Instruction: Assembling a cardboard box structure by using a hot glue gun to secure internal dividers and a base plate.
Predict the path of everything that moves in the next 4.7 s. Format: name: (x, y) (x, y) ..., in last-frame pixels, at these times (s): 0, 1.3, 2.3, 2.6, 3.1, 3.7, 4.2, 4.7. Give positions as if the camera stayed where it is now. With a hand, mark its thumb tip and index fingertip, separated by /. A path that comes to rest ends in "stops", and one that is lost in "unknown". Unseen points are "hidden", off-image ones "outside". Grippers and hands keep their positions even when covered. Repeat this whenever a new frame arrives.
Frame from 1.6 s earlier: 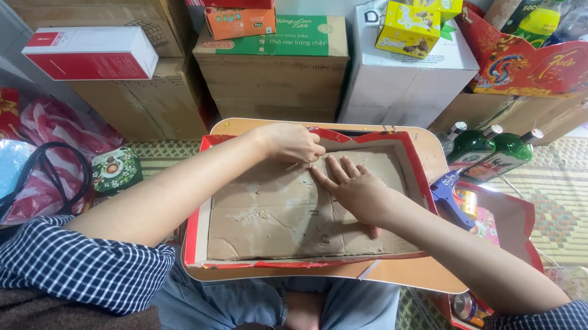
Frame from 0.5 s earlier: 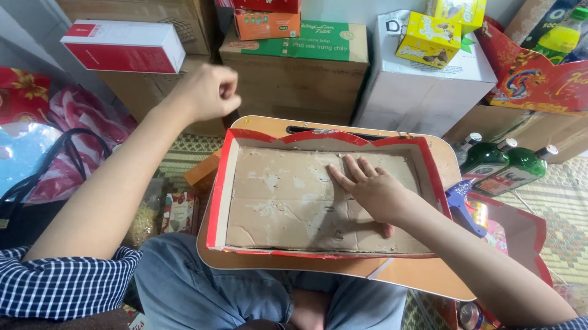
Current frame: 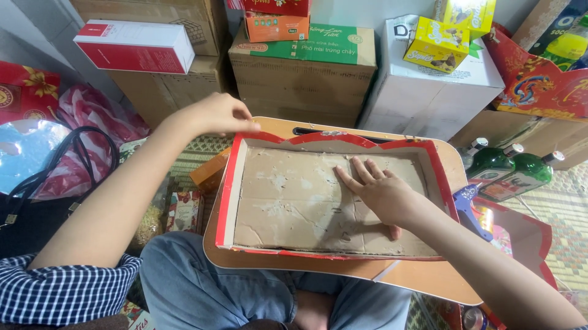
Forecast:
left hand: (256, 132)/(247, 124) (264, 241)/(289, 174) (258, 214)/(258, 206) (261, 212)/(258, 206) (265, 191)/(264, 185) (277, 184)/(281, 182) (278, 173)/(276, 176) (287, 171)/(286, 178)
right hand: (398, 223)/(337, 167) (404, 235)/(342, 168) (402, 242)/(339, 168) (402, 239)/(337, 168) (398, 233)/(337, 166) (401, 236)/(338, 167) (398, 238)/(338, 167) (382, 215)/(335, 169)

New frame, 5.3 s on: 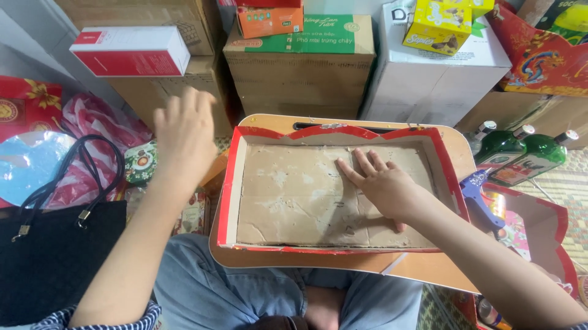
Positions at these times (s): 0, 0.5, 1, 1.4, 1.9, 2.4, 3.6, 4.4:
red cardboard tray box: (340, 192) (340, 192) (340, 192) (336, 188) (315, 198) (313, 191) (344, 199) (344, 199)
blue hot glue gun: (475, 191) (475, 191) (475, 191) (475, 191) (470, 191) outside (417, 215) (410, 209)
left hand: (196, 134)/(209, 104) (285, 165)/(285, 172) (286, 187)/(290, 175) (214, 201)/(215, 167) (229, 178)/(229, 161) (226, 185)/(227, 165) (378, 216)/(387, 199) (370, 220)/(377, 208)
right hand: (390, 205)/(340, 159) (368, 195)/(334, 156) (387, 198)/(339, 156) (525, 177)/(531, 162) (471, 214)/(478, 193) outside (405, 233)/(398, 227) (409, 226)/(399, 233)

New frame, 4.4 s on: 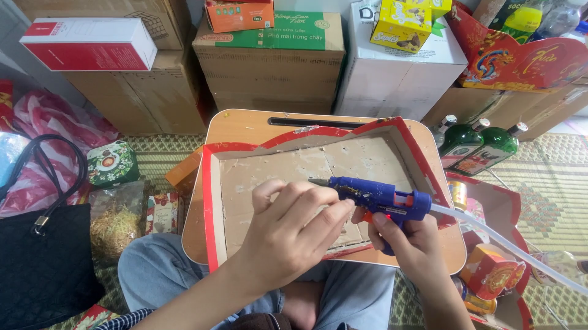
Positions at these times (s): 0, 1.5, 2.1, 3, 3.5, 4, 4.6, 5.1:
blue hot glue gun: (380, 200) (389, 191) (395, 195) (392, 199) (392, 202) (399, 201) (400, 205) (395, 205)
left hand: (343, 212)/(348, 200) (340, 216)/(343, 210) (316, 208)/(317, 205) (254, 156)/(262, 149) (234, 120)/(239, 106) (225, 87)/(228, 89) (227, 109)/(227, 114) (354, 200)/(354, 185)
right hand: (380, 217)/(371, 224) (391, 207)/(373, 201) (398, 210)/(378, 206) (397, 215)/(379, 209) (397, 217)/(379, 214) (403, 216)/(386, 217) (404, 219)/(385, 218) (392, 219)/(378, 215)

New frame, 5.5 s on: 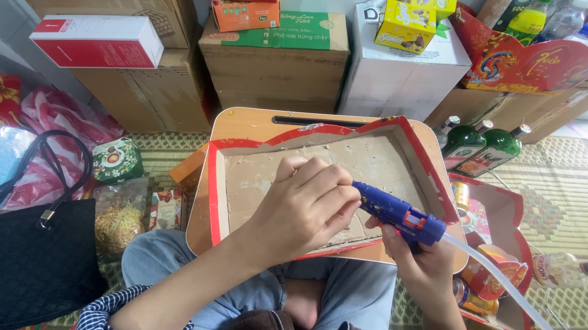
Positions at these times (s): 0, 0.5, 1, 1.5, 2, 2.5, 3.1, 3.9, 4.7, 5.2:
blue hot glue gun: (395, 213) (411, 202) (420, 200) (417, 201) (417, 201) (417, 201) (395, 196) (390, 193) (412, 192) (415, 192)
left hand: (355, 200)/(355, 197) (356, 232)/(360, 218) (336, 231)/(313, 232) (304, 204)/(312, 204) (288, 186)/(293, 190) (244, 104)/(247, 124) (370, 197)/(378, 176) (365, 204)/(370, 197) (303, 155)/(307, 150) (287, 127)/(297, 122)
right hand: (386, 232)/(383, 219) (406, 218)/(396, 207) (419, 218)/(406, 204) (418, 218)/(406, 204) (416, 218)/(407, 194) (416, 218)/(405, 200) (393, 212)/(381, 206) (389, 211)/(380, 220) (414, 206)/(396, 199) (416, 206)/(398, 199)

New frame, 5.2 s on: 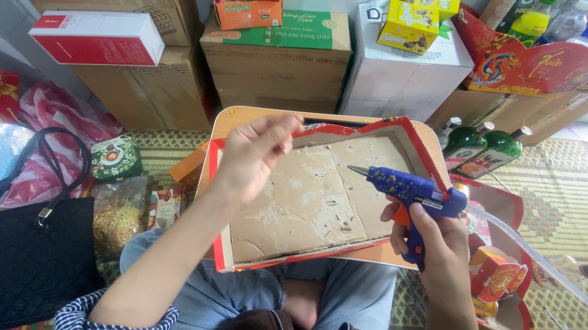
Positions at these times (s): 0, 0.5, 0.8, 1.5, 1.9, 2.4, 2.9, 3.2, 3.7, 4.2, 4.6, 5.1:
red cardboard tray box: (325, 194) (325, 194) (325, 194) (325, 194) (325, 194) (337, 196) (356, 201) stops
blue hot glue gun: (415, 192) (428, 174) (436, 171) (492, 212) (471, 152) (420, 153) (309, 146) (287, 152) (285, 163) (282, 167) (286, 168) (291, 162)
left hand: (287, 125)/(296, 120) (225, 70)/(235, 66) (239, 97)/(242, 97) (215, 110)/(219, 112) (203, 99)/(205, 128) (213, 111)/(246, 125) (281, 187)/(267, 179) (282, 195)/(263, 171) (290, 205)/(269, 182) (291, 204)/(263, 192) stops
right hand: (416, 207)/(397, 199) (429, 192)/(413, 181) (435, 184)/(424, 174) (496, 228)/(482, 211) (472, 172)/(471, 171) (411, 173)/(401, 182) (301, 165)/(315, 166) (286, 170)/(290, 158) (289, 174)/(285, 153) (294, 176)/(286, 158) (298, 178)/(295, 162) (294, 174)/(287, 154)

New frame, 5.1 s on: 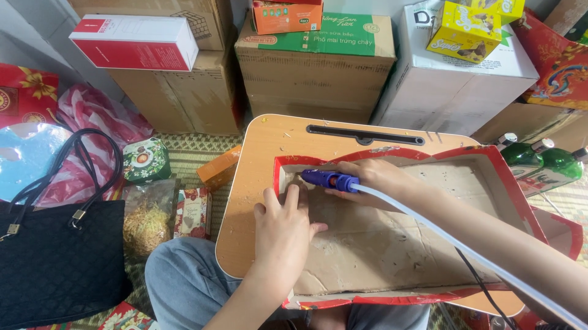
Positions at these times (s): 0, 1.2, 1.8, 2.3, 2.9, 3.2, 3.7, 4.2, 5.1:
blue hot glue gun: (330, 181) (322, 183) (327, 172) (330, 171) (338, 168) (345, 163) (342, 170) (322, 194) (321, 196)
left hand: (324, 223)/(297, 212) (325, 222)/(301, 193) (323, 223)/(302, 190) (323, 222)/(302, 191) (324, 222)/(303, 191) (325, 223)/(302, 190) (324, 223)/(302, 191) (324, 226)/(298, 196) (324, 225)/(293, 195)
right hand: (334, 194)/(326, 172) (332, 197)/(327, 180) (323, 193)/(335, 185) (323, 191)/(333, 180) (336, 186)/(353, 172) (341, 184)/(362, 158) (347, 188)/(350, 177) (348, 197)/(334, 181) (334, 210)/(338, 188)

